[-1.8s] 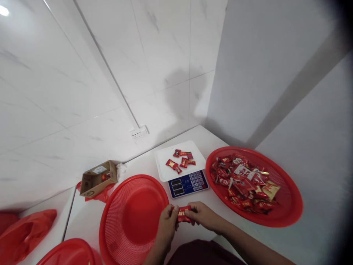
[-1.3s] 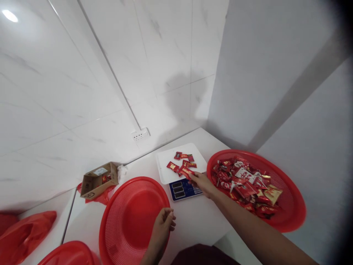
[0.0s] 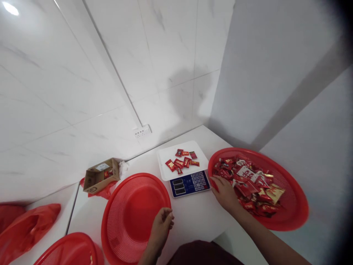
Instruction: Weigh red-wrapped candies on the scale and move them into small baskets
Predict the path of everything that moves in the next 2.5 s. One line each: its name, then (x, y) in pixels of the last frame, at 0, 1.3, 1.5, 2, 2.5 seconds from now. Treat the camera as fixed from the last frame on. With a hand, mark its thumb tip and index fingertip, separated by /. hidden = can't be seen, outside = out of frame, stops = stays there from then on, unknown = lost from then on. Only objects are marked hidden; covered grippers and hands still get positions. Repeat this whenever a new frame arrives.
left hand: (174, 212)/(172, 213) (169, 212)/(168, 214) (172, 212)/(171, 213) (168, 217)/(168, 218) (174, 215)/(173, 215)
right hand: (211, 185)/(209, 177) (192, 159)/(189, 156) (190, 166)/(184, 160) (188, 163)/(184, 160) (243, 170)/(242, 170)

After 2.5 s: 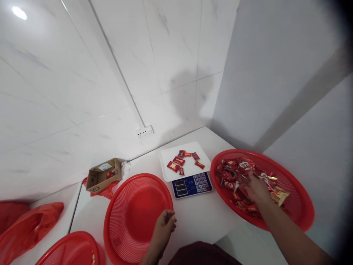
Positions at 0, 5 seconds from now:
right hand: (246, 172)/(245, 172) (180, 155)/(179, 157)

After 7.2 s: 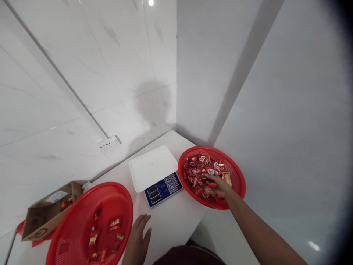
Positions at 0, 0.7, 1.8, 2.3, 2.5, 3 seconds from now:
dark red candy with white label: hidden (167, 186) (158, 173) stops
small orange-red candy: hidden (177, 211) (170, 188) (168, 187) (170, 191) (144, 159)
red candy with gold lettering: hidden (158, 201) (151, 213) (150, 216) (151, 218) (153, 218)
red and black candy: hidden (156, 220) (147, 232) (146, 236) (147, 238) hidden
left hand: (149, 227)/(150, 216) (156, 199)/(158, 197) (149, 213)/(147, 214) (148, 217)/(147, 217) (149, 218)/(148, 217) (154, 218)/(154, 220)
right hand: (204, 175)/(206, 175) (163, 192)/(163, 195) (169, 189)/(168, 187) (169, 188)/(169, 189) (168, 189)/(169, 189) (155, 219)/(155, 223)

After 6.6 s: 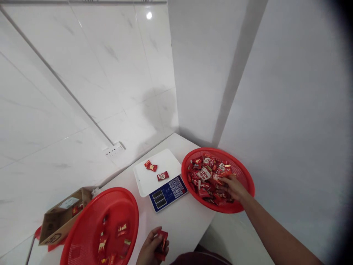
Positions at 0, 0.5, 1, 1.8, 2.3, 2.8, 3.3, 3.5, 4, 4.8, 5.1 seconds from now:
red packet with gold edges: hidden (182, 199) (171, 205) (166, 212) (160, 166) stops
red packet with white print: hidden (175, 209) (169, 223) (165, 230) (161, 232) (169, 232) (169, 226) (159, 195) (152, 179) stops
red and black candy: (161, 244) (180, 228) hidden hidden (156, 248) (158, 246) (159, 244) (160, 244) (163, 237) (168, 238) (170, 236)
small red candy: hidden hidden hidden (183, 223) (175, 214) (185, 236) (183, 231) (171, 206) (182, 236) (185, 243) (184, 239)
left hand: (163, 232)/(159, 228) (173, 207)/(179, 205) (165, 217)/(167, 212) (160, 223)/(163, 221) (156, 227)/(156, 227) (164, 230)/(167, 233) (160, 227)/(164, 234) (163, 238)/(160, 232) (165, 240)/(160, 237) (167, 230)/(166, 241) (164, 228)/(168, 240)
right hand: (218, 178)/(221, 176) (182, 210)/(178, 196) (171, 208)/(168, 210) (170, 215)/(174, 219) (163, 204)/(163, 203) (171, 232)/(176, 233) (168, 220)/(176, 227) (162, 195)/(166, 202) (168, 227)/(169, 227) (168, 234)/(176, 241) (169, 230)/(176, 238)

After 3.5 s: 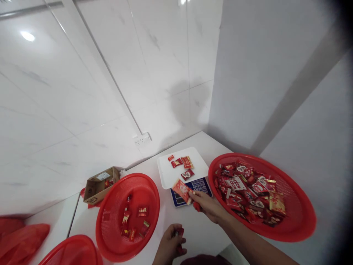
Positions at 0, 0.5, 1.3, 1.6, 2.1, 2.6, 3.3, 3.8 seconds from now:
red packet with white print: (183, 191) (176, 173) stops
red and black candy: (180, 237) (184, 233) (191, 237) (193, 235) (192, 241) (189, 219) (181, 162) (181, 162)
small red candy: (197, 206) (206, 239) (209, 247) (209, 243) (209, 249) (205, 235) (189, 225) (220, 205)
left hand: (184, 233)/(181, 226) (187, 236)/(181, 231) (191, 227)/(188, 238) (188, 225)/(190, 237) (191, 232)/(189, 241) (177, 222)/(183, 228) (180, 231)/(181, 233) (177, 221)/(175, 217)
right hand: (188, 192)/(190, 200) (192, 225)/(191, 224) (192, 232)/(199, 242) (193, 228)/(199, 238) (194, 238)/(199, 244) (192, 219)/(195, 228) (188, 228)/(183, 217) (220, 204)/(214, 196)

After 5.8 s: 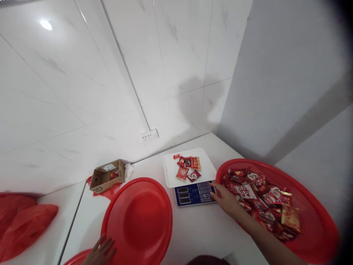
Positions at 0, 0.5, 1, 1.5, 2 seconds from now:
red plastic basket: (137, 223) (143, 212) (142, 208) (139, 202) (139, 199)
dark red candy with white label: (194, 176) (192, 175) (160, 210) stops
left hand: (104, 253)/(120, 243) (110, 211)/(113, 194) (171, 234)/(172, 210) (158, 234)/(167, 213) (159, 235)/(169, 213)
right hand: (212, 191)/(208, 184) (196, 178)/(189, 175) (177, 177)/(176, 170) (196, 166)/(193, 158) (187, 164)/(185, 159)

